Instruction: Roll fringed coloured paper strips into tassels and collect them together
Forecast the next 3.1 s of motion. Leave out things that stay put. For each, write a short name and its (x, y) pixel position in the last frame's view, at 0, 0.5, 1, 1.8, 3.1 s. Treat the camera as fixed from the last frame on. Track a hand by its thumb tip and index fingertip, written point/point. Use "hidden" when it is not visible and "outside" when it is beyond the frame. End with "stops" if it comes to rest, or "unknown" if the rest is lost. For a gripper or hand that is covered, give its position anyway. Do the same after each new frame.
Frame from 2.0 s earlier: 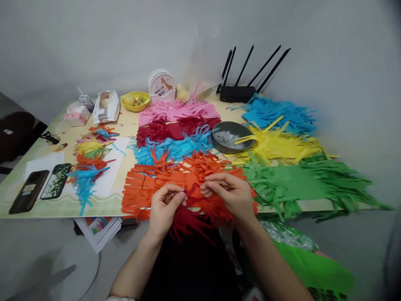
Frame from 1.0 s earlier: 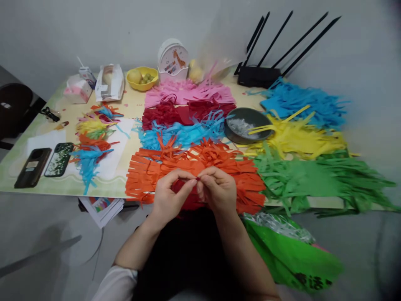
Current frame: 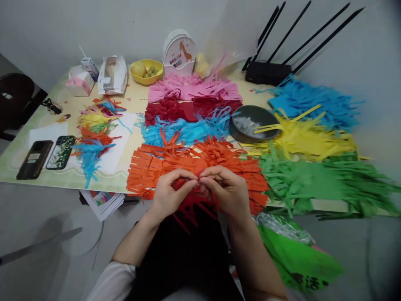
dark red fringed paper tassel: (192, 199) (193, 197) (193, 195) (140, 199) (97, 158)
left hand: (198, 181)/(197, 183) (197, 181)/(195, 181) (194, 176)/(189, 176) (113, 180)/(115, 175) (190, 99)/(188, 94)
right hand: (198, 179)/(199, 180) (197, 182)/(199, 181) (207, 168)/(208, 174) (162, 180)/(156, 176) (213, 89)/(218, 84)

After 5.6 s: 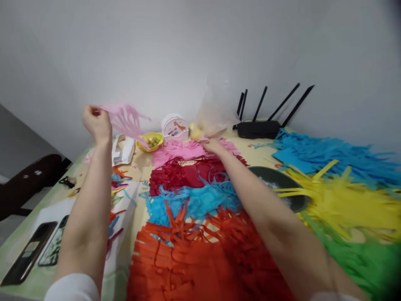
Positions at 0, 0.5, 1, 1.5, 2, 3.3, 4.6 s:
pink fringed paper strip: (122, 119) outside hidden hidden hidden hidden hidden
left hand: (105, 114)/(108, 111) (156, 218)/(163, 209) (196, 289)/(198, 263) outside/(221, 261) (271, 283)/(260, 240) outside outside

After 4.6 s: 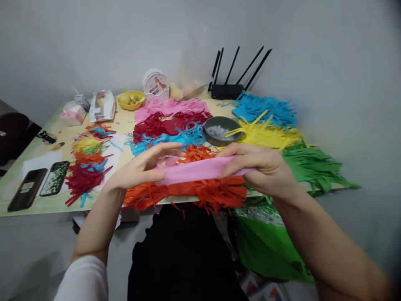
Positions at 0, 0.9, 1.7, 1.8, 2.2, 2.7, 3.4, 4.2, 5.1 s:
pink fringed paper strip: (197, 170) (191, 170) (194, 169) (194, 170) (193, 171) (192, 171) (191, 175) (189, 166) (186, 186)
left hand: (173, 182)/(186, 157) (175, 165)/(182, 165) (180, 169)/(176, 172) (180, 169)/(178, 169) (178, 174)/(182, 173) (180, 171)/(181, 172) (186, 176)/(191, 176) (178, 170)/(187, 165) (172, 171)/(176, 173)
right hand: (234, 166)/(220, 181) (212, 168)/(205, 167) (208, 170)/(206, 171) (208, 170)/(205, 169) (208, 171)/(204, 172) (206, 172)/(202, 170) (208, 179)/(194, 186) (185, 172)/(178, 174) (203, 130)/(206, 127)

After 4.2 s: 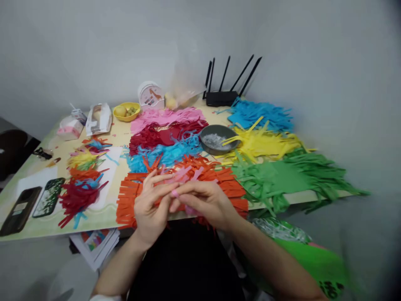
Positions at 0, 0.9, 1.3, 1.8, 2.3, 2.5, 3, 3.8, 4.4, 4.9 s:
pink fringed paper strip: (183, 188) (182, 207) (184, 210) (181, 216) (170, 232) (172, 235) (174, 233) (170, 229) (169, 225) (168, 223)
small clear plastic ring: hidden hidden hidden (202, 160) (172, 198) (172, 201) hidden hidden hidden hidden
left hand: (172, 190)/(181, 186) (167, 190)/(171, 192) (170, 187)/(174, 190) (168, 192)/(173, 194) (169, 203)/(173, 206) (170, 205)/(175, 210) (174, 207)/(179, 213) (172, 202)/(173, 203) (174, 203)/(172, 201) (172, 203)/(169, 201)
right hand: (178, 197)/(172, 198) (201, 139)/(203, 136) (207, 137)/(209, 136) (203, 158)/(202, 157) (173, 198)/(173, 197) (171, 200)/(171, 200) (173, 201)/(175, 205) (174, 198)/(172, 200) stops

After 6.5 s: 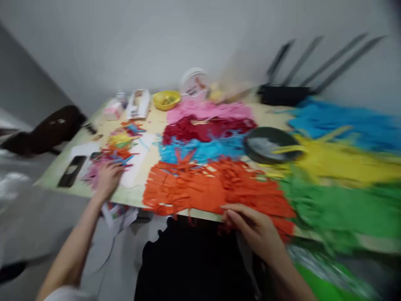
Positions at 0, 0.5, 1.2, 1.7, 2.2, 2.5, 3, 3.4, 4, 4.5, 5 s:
yellow fringed paper strip: (332, 161) (332, 161) (357, 145) (352, 148) (354, 149) (352, 146) outside (339, 75) (237, 159) (244, 179) (242, 198)
right hand: (224, 210)/(217, 210) (381, 168)/(369, 169) (357, 161)/(361, 157) (366, 154)/(371, 154) (377, 153)/(376, 150) (373, 158)/(361, 148) (339, 162)/(343, 159) outside (258, 170)/(255, 167) (280, 184)/(264, 177) (290, 208)/(281, 217)

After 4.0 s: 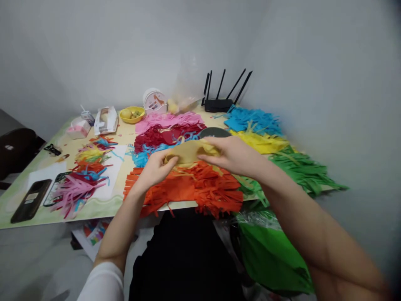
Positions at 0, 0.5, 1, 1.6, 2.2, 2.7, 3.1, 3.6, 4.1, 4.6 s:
yellow fringed paper strip: (188, 152) (193, 164) (192, 176) (191, 177) (191, 177) (191, 179) (192, 179) (192, 180) (192, 181) (191, 184)
left hand: (176, 158)/(181, 160) (173, 165)/(178, 157) (173, 182)/(174, 186) (179, 176)/(172, 186) (175, 176)/(176, 175) (176, 178)/(173, 175) (176, 177)/(174, 177) (176, 181)/(173, 177) (177, 179)/(176, 180) (174, 187)/(177, 190)
right hand: (199, 156)/(199, 155) (210, 161)/(203, 159) (216, 174)/(215, 182) (205, 174)/(193, 162) (209, 175)/(204, 175) (205, 178)/(203, 173) (207, 178)/(205, 176) (206, 180)/(202, 174) (206, 181)/(205, 179) (207, 185)/(204, 187)

